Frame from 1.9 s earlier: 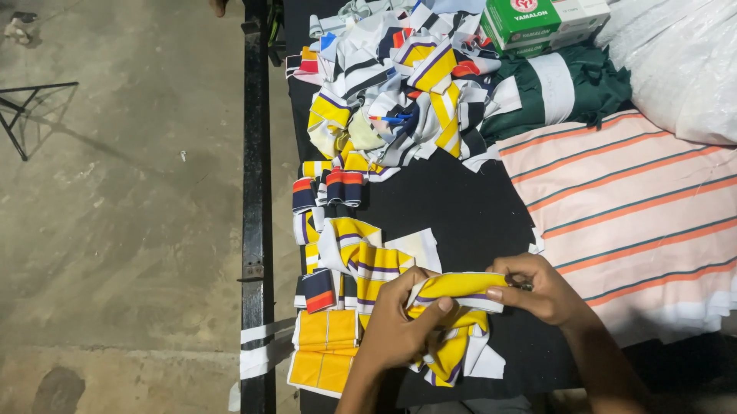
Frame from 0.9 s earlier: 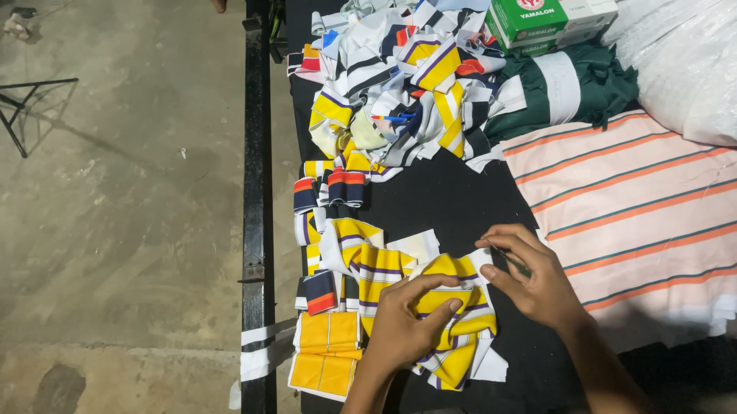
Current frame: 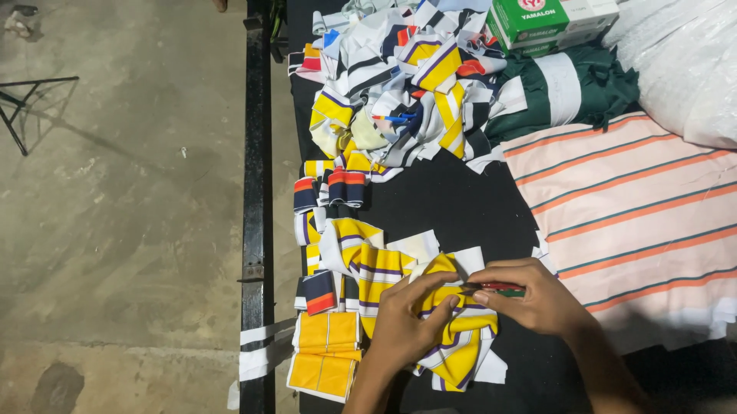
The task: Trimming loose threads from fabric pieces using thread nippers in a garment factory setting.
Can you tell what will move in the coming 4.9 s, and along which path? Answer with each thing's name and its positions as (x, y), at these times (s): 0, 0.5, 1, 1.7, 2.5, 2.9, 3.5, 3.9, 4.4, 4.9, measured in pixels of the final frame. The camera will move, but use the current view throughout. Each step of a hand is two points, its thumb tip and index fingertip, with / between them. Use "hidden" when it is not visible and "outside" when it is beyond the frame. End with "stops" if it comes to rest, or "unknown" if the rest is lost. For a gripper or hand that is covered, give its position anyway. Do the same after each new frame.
red and green thread nippers: (495, 289) (491, 288) (493, 287) (491, 289) (495, 289) (506, 283) (540, 263) (537, 264) (530, 264) (520, 264)
left hand: (457, 298)/(456, 273) (462, 303)/(463, 277) (457, 299)/(457, 270) (463, 305)/(464, 274) (464, 305)/(464, 273) (458, 299)/(462, 277) (434, 290)/(438, 266) (461, 305)/(463, 296) (463, 303)/(470, 295) (463, 298)/(466, 292)
right hand: (476, 297)/(464, 281) (469, 298)/(461, 281) (473, 295)/(464, 280) (467, 297)/(461, 285) (469, 297)/(462, 283) (494, 291)/(478, 284) (506, 277)/(500, 277) (506, 277)/(498, 277) (499, 278)/(492, 274) (494, 270)/(486, 254)

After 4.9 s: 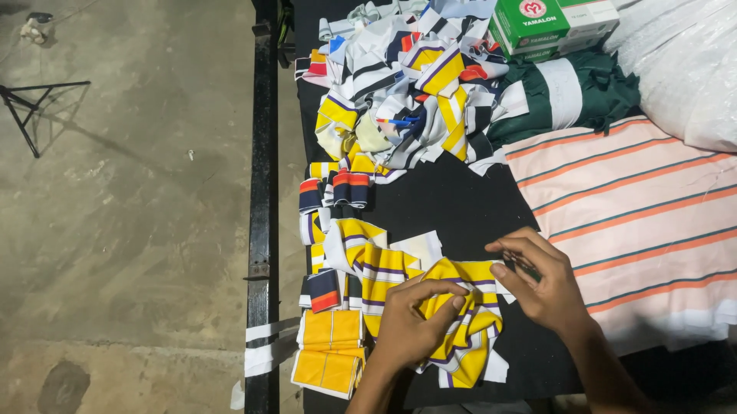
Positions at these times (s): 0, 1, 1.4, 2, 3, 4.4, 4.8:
red and green thread nippers: (521, 265) (508, 292) (503, 292) (499, 294) (500, 291) (506, 289) (500, 294)
left hand: (463, 297)/(466, 291) (458, 295)/(458, 272) (459, 298)/(460, 273) (462, 302)/(465, 276) stops
right hand: (494, 270)/(487, 255) (491, 301)/(479, 287) (486, 303)/(477, 286) (479, 304)/(473, 290) (479, 302)/(473, 289) (485, 300)/(478, 288) (479, 305)/(472, 292)

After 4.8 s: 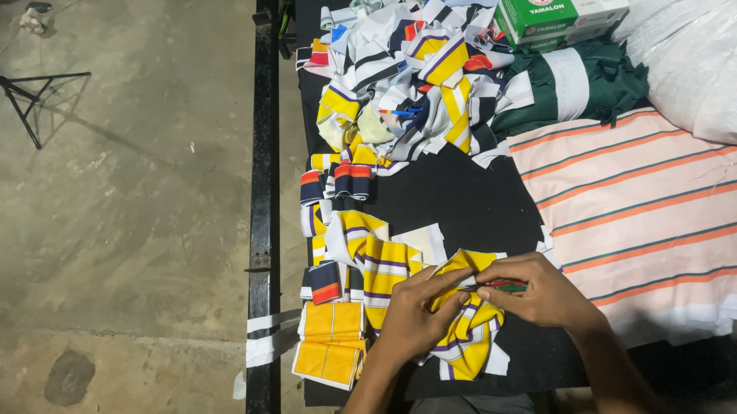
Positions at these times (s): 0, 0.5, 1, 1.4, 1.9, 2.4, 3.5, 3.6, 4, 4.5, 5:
right hand: (480, 297)/(473, 284) (477, 298)/(471, 288) (481, 297)/(474, 284) (477, 299)/(474, 290) (472, 300)/(470, 292) (480, 299)/(475, 289) (472, 306)/(463, 292) (471, 305)/(464, 292) (474, 303)/(470, 297) stops

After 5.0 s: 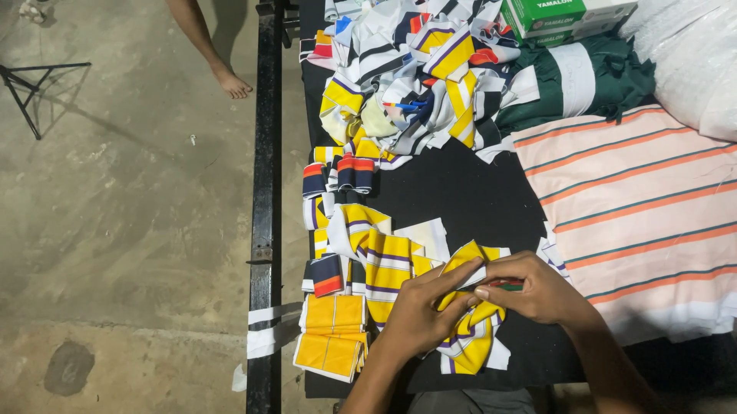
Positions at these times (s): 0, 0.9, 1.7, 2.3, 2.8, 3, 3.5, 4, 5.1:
red and green thread nippers: (500, 284) (506, 281) (504, 259) (514, 261) (518, 255) (519, 252) (515, 266) (506, 282) (503, 286)
left hand: (475, 301)/(477, 259) (477, 301)/(477, 257) (459, 287)/(456, 245) (435, 275)/(459, 281) (458, 290)/(472, 287) (458, 286)/(472, 277) (459, 283)/(466, 271) (462, 289)/(466, 267) (468, 301)/(473, 276)
right hand: (477, 294)/(475, 295) (480, 292)/(481, 295) (479, 277)/(472, 264) (488, 277)/(492, 276) (489, 269)/(492, 269) (486, 260)/(489, 259) (495, 269)/(480, 261) (490, 290)/(478, 278) (483, 298)/(480, 287)

